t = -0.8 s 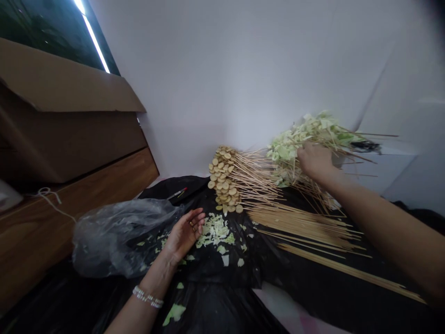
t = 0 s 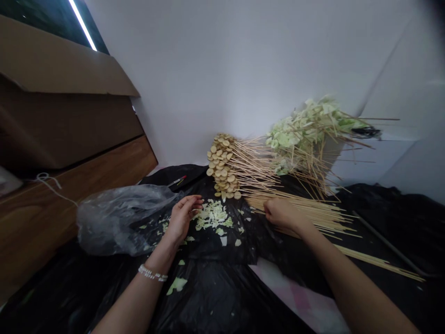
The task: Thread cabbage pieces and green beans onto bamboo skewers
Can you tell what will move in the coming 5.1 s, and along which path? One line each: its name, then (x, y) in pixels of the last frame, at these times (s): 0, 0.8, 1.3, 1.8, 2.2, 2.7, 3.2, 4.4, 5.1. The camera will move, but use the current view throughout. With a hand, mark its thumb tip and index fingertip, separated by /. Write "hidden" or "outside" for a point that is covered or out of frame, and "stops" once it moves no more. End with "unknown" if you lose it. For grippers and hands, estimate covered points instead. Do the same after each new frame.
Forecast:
bamboo skewer: hidden (237, 220) (236, 216) (234, 217) (232, 215) stops
small pale cabbage piece: hidden hidden hidden hidden hidden (210, 218) (211, 217) (211, 207) (212, 205)
left hand: (198, 198)/(200, 197) (189, 204)/(192, 199) (205, 206)/(206, 204) (214, 222)/(214, 217) (212, 225)/(217, 221) (217, 220)/(216, 217) (216, 219)/(215, 219) (214, 210)/(209, 210) (213, 208)/(211, 208)
right hand: (270, 213)/(269, 215) (247, 223)/(243, 224) (247, 221)/(243, 223) (246, 221)/(240, 222) (245, 220)/(235, 216) (245, 221)/(234, 212) stops

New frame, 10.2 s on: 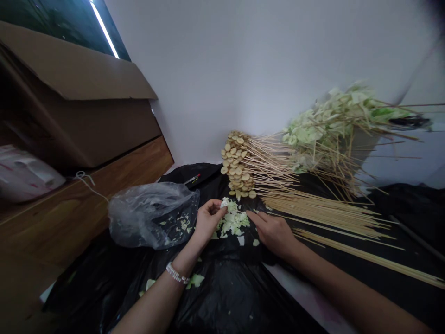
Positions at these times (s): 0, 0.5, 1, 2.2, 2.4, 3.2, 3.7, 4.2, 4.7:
small pale cabbage piece: hidden hidden (225, 209) (225, 204) (226, 205) (230, 207) (236, 210) (243, 205) hidden
left hand: (228, 208)/(224, 207) (232, 212)/(229, 210) (226, 209)/(228, 209) (228, 208)/(227, 203) (230, 209)/(226, 205) (232, 210)/(227, 207) (236, 215)/(232, 213) (244, 229)/(248, 224) (230, 209)/(226, 204)
right hand: (256, 223)/(246, 213) (257, 223)/(246, 214) (260, 217)/(251, 207) (259, 222)/(248, 212) (257, 222)/(246, 214) (259, 223)/(248, 214) (258, 224)/(246, 215) (261, 214)/(253, 207) (259, 217)/(251, 209)

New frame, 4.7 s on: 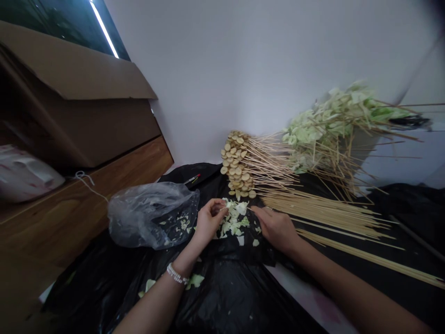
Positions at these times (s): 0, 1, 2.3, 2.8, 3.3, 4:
small pale cabbage piece: hidden hidden hidden (227, 218) (225, 206) (229, 206)
left hand: (230, 209)/(226, 204) (230, 208)/(228, 207) (231, 213)/(231, 211) (230, 218)/(227, 218) (226, 207)/(224, 204) (231, 211)/(226, 209)

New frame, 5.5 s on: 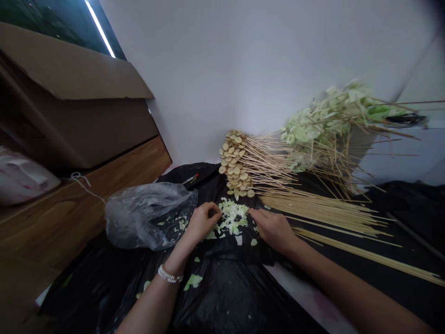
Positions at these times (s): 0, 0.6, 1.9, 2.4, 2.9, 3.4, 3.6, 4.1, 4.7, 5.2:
small pale cabbage piece: (220, 213) (227, 206) (230, 211) (230, 212) (233, 214) (234, 216) (234, 215) (231, 209) stops
left hand: (221, 214)/(221, 215) (228, 211)/(225, 207) (230, 213)/(225, 212) (230, 214)/(225, 213) (232, 218)/(229, 216) (233, 221)/(234, 216) (233, 219)/(235, 215) (233, 215)/(228, 213) (235, 215)/(230, 214) (228, 210)/(226, 209)
right hand: (258, 219)/(249, 213) (255, 223)/(246, 215) (255, 224)/(245, 218) (255, 226)/(245, 221) (254, 227)/(248, 225) (255, 227)/(249, 227) (254, 226)/(248, 225) (254, 223)/(245, 216) (253, 223)/(246, 221) (257, 222)/(248, 219)

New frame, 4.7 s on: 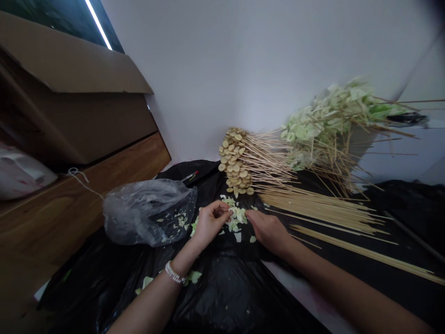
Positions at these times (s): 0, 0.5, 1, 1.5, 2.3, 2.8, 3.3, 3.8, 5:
bamboo skewer: (245, 212) (245, 211) (252, 205) (251, 207) (250, 207) (248, 209) stops
small pale cabbage piece: (231, 206) (230, 204) (242, 202) hidden hidden hidden hidden hidden hidden
light green cabbage leaf piece: hidden hidden (209, 231) (209, 231) (221, 200) (219, 199) (222, 201) (222, 200) (226, 204)
left hand: (234, 212)/(229, 211) (227, 207)/(225, 206) (223, 203)/(223, 198) (211, 225)/(211, 219) (225, 203)/(220, 199) (218, 200)/(215, 195) (221, 203)/(217, 199) (219, 201)/(216, 199) (227, 206)/(220, 206)
right hand: (252, 220)/(245, 218) (256, 219)/(247, 217) (258, 212)/(251, 209) (259, 213)/(251, 209) (257, 213)/(250, 209) (257, 216)/(249, 211) (256, 217)/(248, 213) stops

